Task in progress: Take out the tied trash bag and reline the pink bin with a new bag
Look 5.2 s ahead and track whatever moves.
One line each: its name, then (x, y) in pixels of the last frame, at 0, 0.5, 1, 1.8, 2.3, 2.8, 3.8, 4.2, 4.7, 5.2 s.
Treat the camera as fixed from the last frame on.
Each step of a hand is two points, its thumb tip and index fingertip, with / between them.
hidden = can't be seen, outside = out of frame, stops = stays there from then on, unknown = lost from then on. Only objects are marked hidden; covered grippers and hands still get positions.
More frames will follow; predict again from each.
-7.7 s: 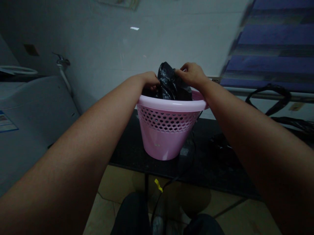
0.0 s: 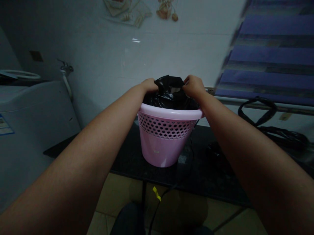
black plastic trash bag: (169, 95) (170, 95) (171, 99) (170, 97) (170, 98) (171, 99) (172, 99) (173, 101) (173, 106) (173, 107)
left hand: (158, 91)/(157, 87) (158, 85)/(156, 81) unknown
right hand: (183, 86)/(183, 83) (182, 87)/(183, 84) (183, 91)/(181, 90) (184, 91)/(182, 90) (190, 94)/(188, 93) (197, 99)/(196, 97) (204, 104)/(202, 102) (207, 116)/(202, 115) (203, 123)/(199, 123) (204, 127)/(199, 127)

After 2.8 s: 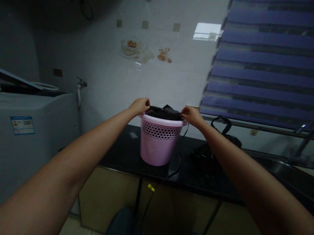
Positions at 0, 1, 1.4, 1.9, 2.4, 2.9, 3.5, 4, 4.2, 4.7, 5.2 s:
black plastic trash bag: (164, 114) (165, 114) (165, 115) (165, 118) (165, 119) (165, 120) stops
left hand: (148, 107)/(149, 107) (147, 109)/(148, 109) (146, 118)/(146, 118) (146, 124)/(146, 124) (146, 128)/(147, 128) (145, 131)/(147, 131) (145, 132)/(148, 132) (144, 114)/(148, 112) (145, 114)/(147, 114) (142, 115)/(143, 114) (143, 115)/(141, 114)
right hand: (182, 115)/(181, 114) (184, 118)/(183, 117) (186, 125)/(184, 125) (184, 130)/(182, 131) (185, 133)/(182, 133) (183, 137)/(180, 136) (183, 112)/(185, 108) (187, 117)/(181, 117) (187, 119)/(183, 118) (188, 121)/(185, 119) (189, 122)/(186, 119)

